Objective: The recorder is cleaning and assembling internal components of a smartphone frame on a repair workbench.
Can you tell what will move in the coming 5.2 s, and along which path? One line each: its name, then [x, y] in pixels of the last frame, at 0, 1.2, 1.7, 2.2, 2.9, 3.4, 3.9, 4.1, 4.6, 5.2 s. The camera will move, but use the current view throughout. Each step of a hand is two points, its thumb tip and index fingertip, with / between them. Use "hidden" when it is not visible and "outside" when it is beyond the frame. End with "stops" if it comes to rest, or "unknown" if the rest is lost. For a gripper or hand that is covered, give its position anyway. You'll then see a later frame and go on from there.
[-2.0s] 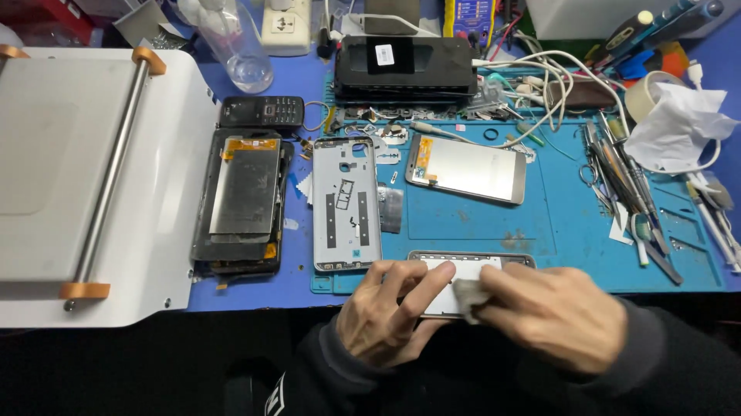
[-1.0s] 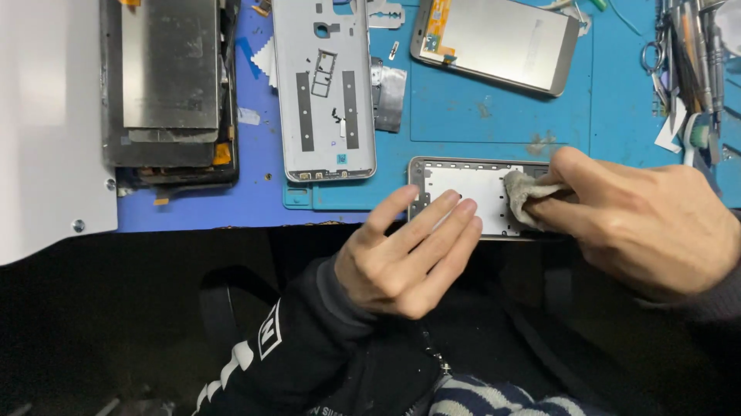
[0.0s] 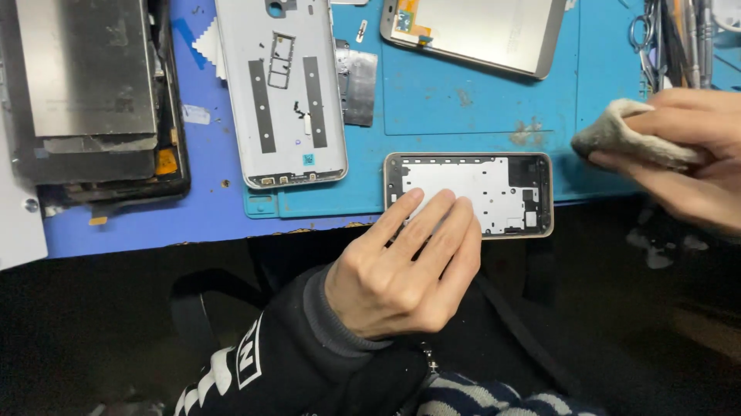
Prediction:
smartphone frame with white inner plate: [469, 195] [510, 207] [506, 210] [485, 212] [481, 214] [483, 211] [484, 209] [487, 210] [482, 213] [482, 213]
grey cleaning rag: [625, 136] [582, 178] [512, 160] [492, 159] [460, 149] [456, 150] [485, 151] [490, 148] [478, 151] [440, 162]
left hand: [462, 241]/[470, 218] [525, 252]/[549, 227] [516, 258]/[537, 229] [504, 260]/[516, 227] stops
right hand: [606, 158]/[605, 139] [585, 197]/[565, 151] [509, 180]/[505, 140] [475, 176]/[471, 137] [466, 176]/[469, 140] [465, 165]/[453, 142] [470, 171]/[488, 154] [465, 169]/[482, 153] [458, 170]/[483, 153] [452, 181]/[436, 165]

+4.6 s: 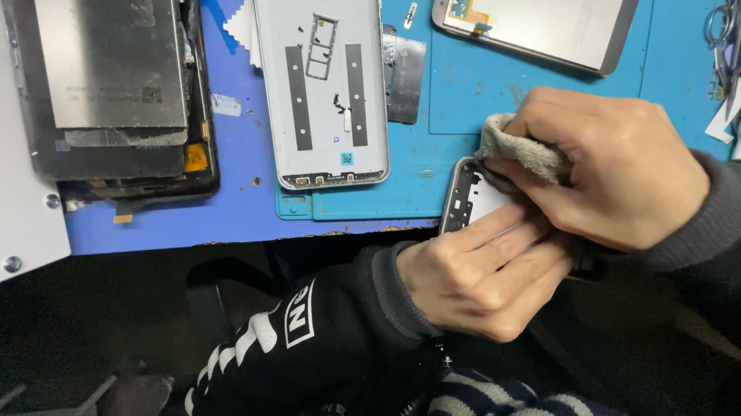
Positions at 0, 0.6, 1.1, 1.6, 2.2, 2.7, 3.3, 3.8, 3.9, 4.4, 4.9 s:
smartphone frame with white inner plate: [521, 218] [520, 218] [534, 223] [567, 281] [562, 272] [540, 280] [540, 285] [529, 280] [531, 284] [536, 271] [529, 264]
grey cleaning rag: [520, 149] [476, 159] [552, 157] [608, 223] [590, 169] [549, 162] [534, 164] [477, 182] [478, 184] [502, 157] [551, 153]
left hand: [537, 274]/[556, 243] [539, 271]/[560, 240] [567, 288]/[575, 253] [545, 322]/[583, 316] [543, 299]/[574, 277] [511, 294]/[550, 282] [511, 289]/[550, 285] [498, 289]/[544, 284] [496, 291]/[543, 287] [502, 284]/[546, 281] [515, 299]/[537, 294]
right hand: [495, 168]/[525, 153] [487, 180]/[473, 162] [526, 174]/[548, 157] [574, 235]/[607, 226] [568, 193]/[601, 176] [565, 174]/[551, 142] [551, 180]/[532, 146] [506, 176]/[476, 159] [508, 180]/[473, 166] [528, 176]/[513, 146] [545, 178]/[520, 135]

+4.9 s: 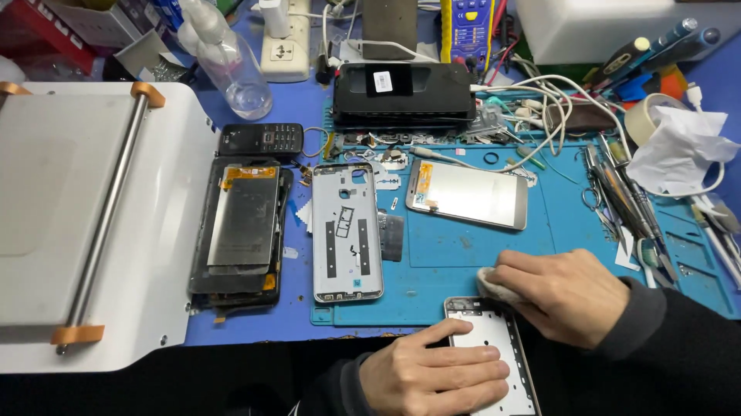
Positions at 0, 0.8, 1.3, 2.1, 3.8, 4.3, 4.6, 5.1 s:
smartphone frame with white inner plate: [490, 362] [503, 365] [513, 349] [520, 344] stops
grey cleaning rag: [498, 285] [535, 279] [726, 193] [710, 183] hidden hidden hidden hidden
metal scalpel: hidden hidden hidden hidden [647, 284] [584, 278] [573, 287] [575, 296]
left hand: [487, 392]/[500, 386] [497, 382]/[512, 367] [505, 362]/[525, 347] [511, 360]/[529, 338] [525, 357]/[527, 340] [515, 345]/[523, 352] stops
right hand: [505, 304]/[477, 276] [548, 303]/[534, 267] outside [653, 225]/[677, 240] [639, 268]/[627, 263] [563, 271]/[580, 270] [554, 272]/[560, 279] [552, 278]/[559, 292]

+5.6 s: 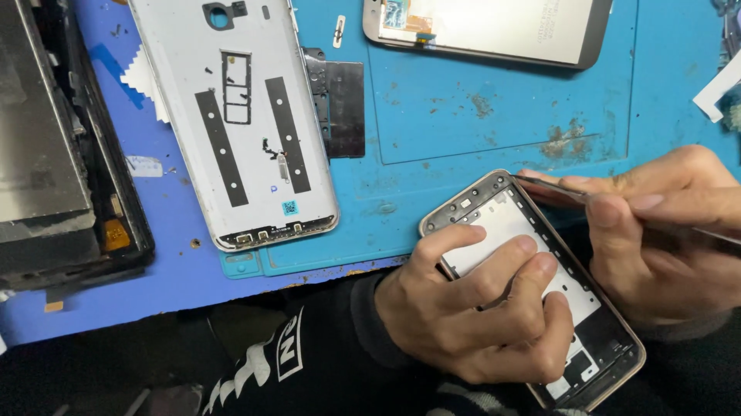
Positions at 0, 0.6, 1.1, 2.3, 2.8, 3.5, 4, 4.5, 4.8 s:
smartphone frame with white inner plate: [531, 291] [522, 278] [528, 281] [519, 291] [520, 295] [462, 302] [457, 298] stops
metal scalpel: [643, 218] [636, 202] [637, 192] [636, 184] [632, 168] [636, 180] [633, 189] [628, 173] [627, 168]
left hand: [526, 300]/[554, 313] [526, 287]/[534, 307] [533, 290]/[531, 310] [527, 304]/[528, 315] [523, 307]/[528, 320] [461, 334]/[434, 350] [458, 324]/[430, 347] stops
right hand: [604, 193]/[608, 186] [603, 179]/[624, 186] [606, 172]/[631, 165] [604, 168]/[642, 155] [593, 154]/[609, 156] [591, 169]/[616, 163] [595, 172]/[619, 160] [592, 162]/[615, 156] [576, 167]/[593, 163]

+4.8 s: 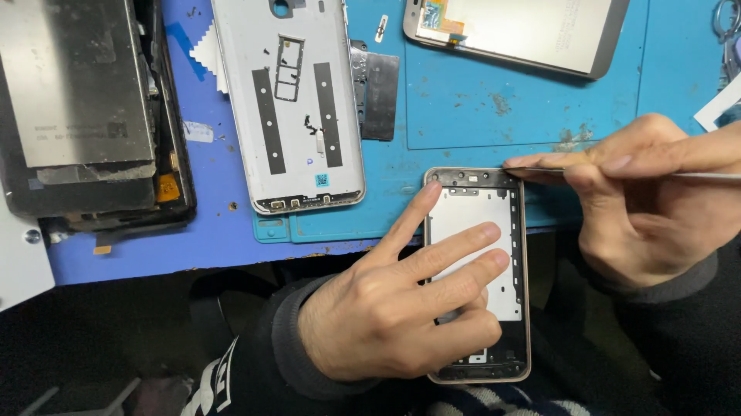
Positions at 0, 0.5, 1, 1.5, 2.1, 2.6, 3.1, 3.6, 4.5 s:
metal scalpel: [631, 173] [654, 172] [649, 171] [660, 146] [635, 168] [638, 164] [638, 174] [639, 159] [647, 170]
left hand: [475, 301]/[450, 316] [472, 302]/[447, 320] [475, 301]/[449, 319] [476, 301]/[453, 318] [474, 297]/[451, 313] [474, 303]/[448, 315] [488, 319]/[463, 322] [480, 316]/[458, 318] [519, 326]/[485, 325]
right hand: [586, 172]/[602, 168] [598, 153]/[617, 161] [598, 150]/[607, 159] [645, 151]/[671, 146] [568, 168]/[587, 157] [567, 163]/[578, 151] [565, 165]/[583, 155] [563, 159]/[579, 146] [568, 158]/[596, 144]

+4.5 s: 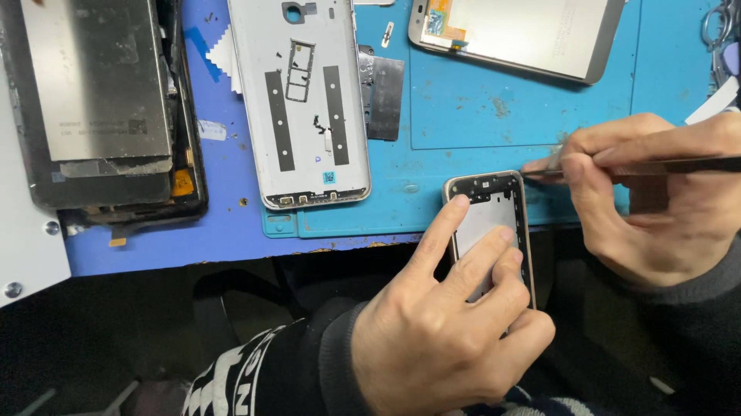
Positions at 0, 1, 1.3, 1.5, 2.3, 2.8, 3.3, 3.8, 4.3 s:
smartphone frame with white inner plate: [492, 272] [509, 275] [513, 279] [520, 297] [508, 290] [503, 283] [506, 273] [523, 284] [521, 285]
metal scalpel: [648, 168] [652, 180] [662, 171] outside [591, 156] stops
green and white toothbrush: hidden outside outside outside outside outside outside [589, 174] [623, 154]
left hand: [527, 315]/[493, 314] [549, 323]/[511, 323] [549, 328]/[513, 324] [536, 329]/[516, 328] [496, 319]/[506, 308] [476, 302]/[507, 293] [512, 295]/[505, 296] [544, 309]/[523, 308] [532, 311]/[521, 308]
right hand: [573, 157]/[600, 143] [577, 166]/[632, 148] [596, 161]/[651, 145] outside/[716, 191] [628, 178]/[627, 136] outside outside [579, 189]/[603, 176] [621, 167]/[632, 158]

